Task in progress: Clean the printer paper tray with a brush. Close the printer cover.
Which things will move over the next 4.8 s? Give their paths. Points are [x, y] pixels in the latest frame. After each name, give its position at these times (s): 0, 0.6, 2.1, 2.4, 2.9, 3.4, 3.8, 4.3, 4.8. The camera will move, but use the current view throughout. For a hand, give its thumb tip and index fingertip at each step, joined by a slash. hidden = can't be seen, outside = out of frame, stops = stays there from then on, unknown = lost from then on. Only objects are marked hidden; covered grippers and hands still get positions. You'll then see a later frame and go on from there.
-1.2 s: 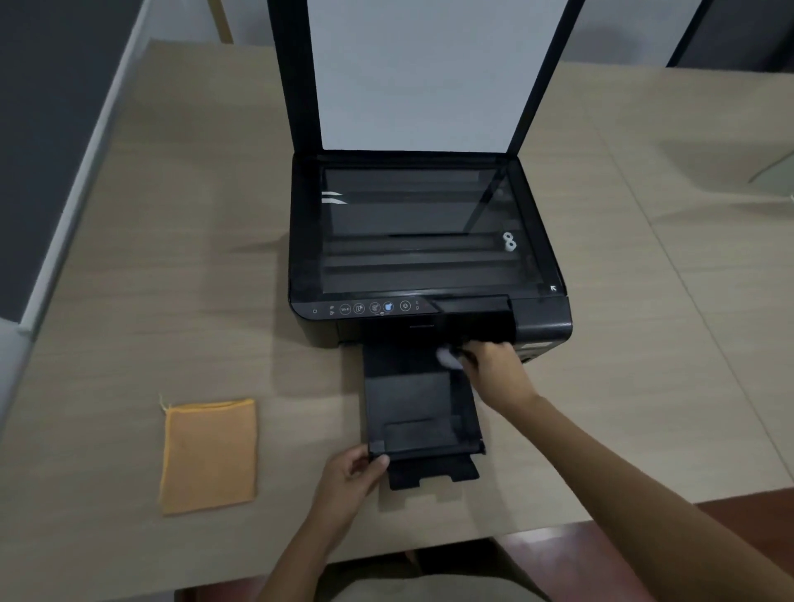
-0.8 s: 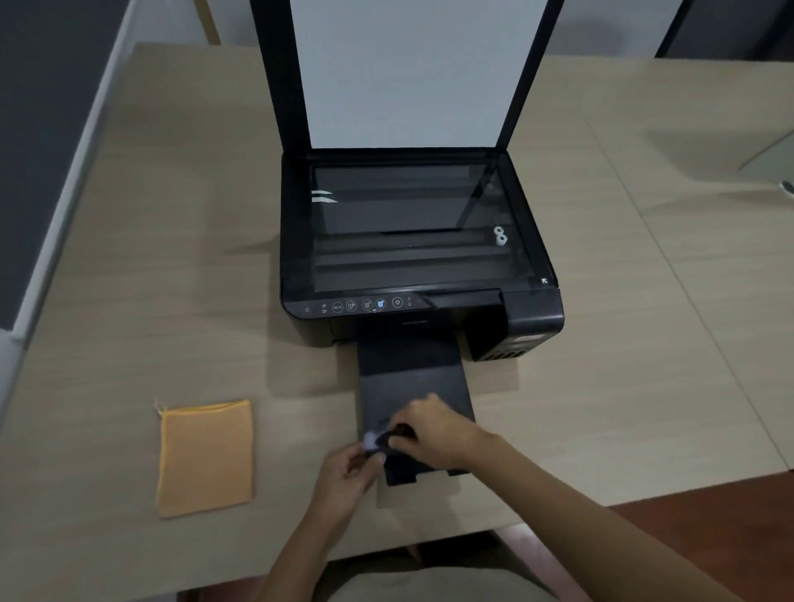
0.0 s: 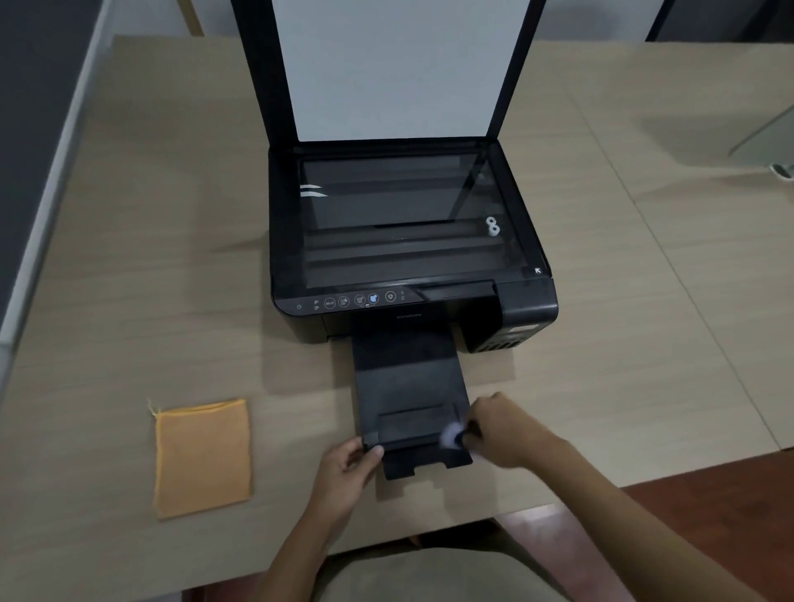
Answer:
small black brush with pale bristles: [462, 432] hidden [444, 436] [457, 440] [295, 408] [285, 429] stops
left hand: [380, 451]/[386, 442] [368, 441]/[382, 460] [369, 446]/[382, 455] [368, 443]/[363, 473] [211, 452]/[216, 437] [227, 458]/[215, 434] [235, 454]/[200, 430] [176, 6]/[181, 20] outside
right hand: [466, 417]/[477, 422] [409, 446]/[417, 447] [448, 424]/[458, 433] [448, 431]/[473, 438] [300, 417]/[292, 401] [293, 455]/[280, 421] [340, 435]/[353, 441] [576, 10]/[569, 27] outside

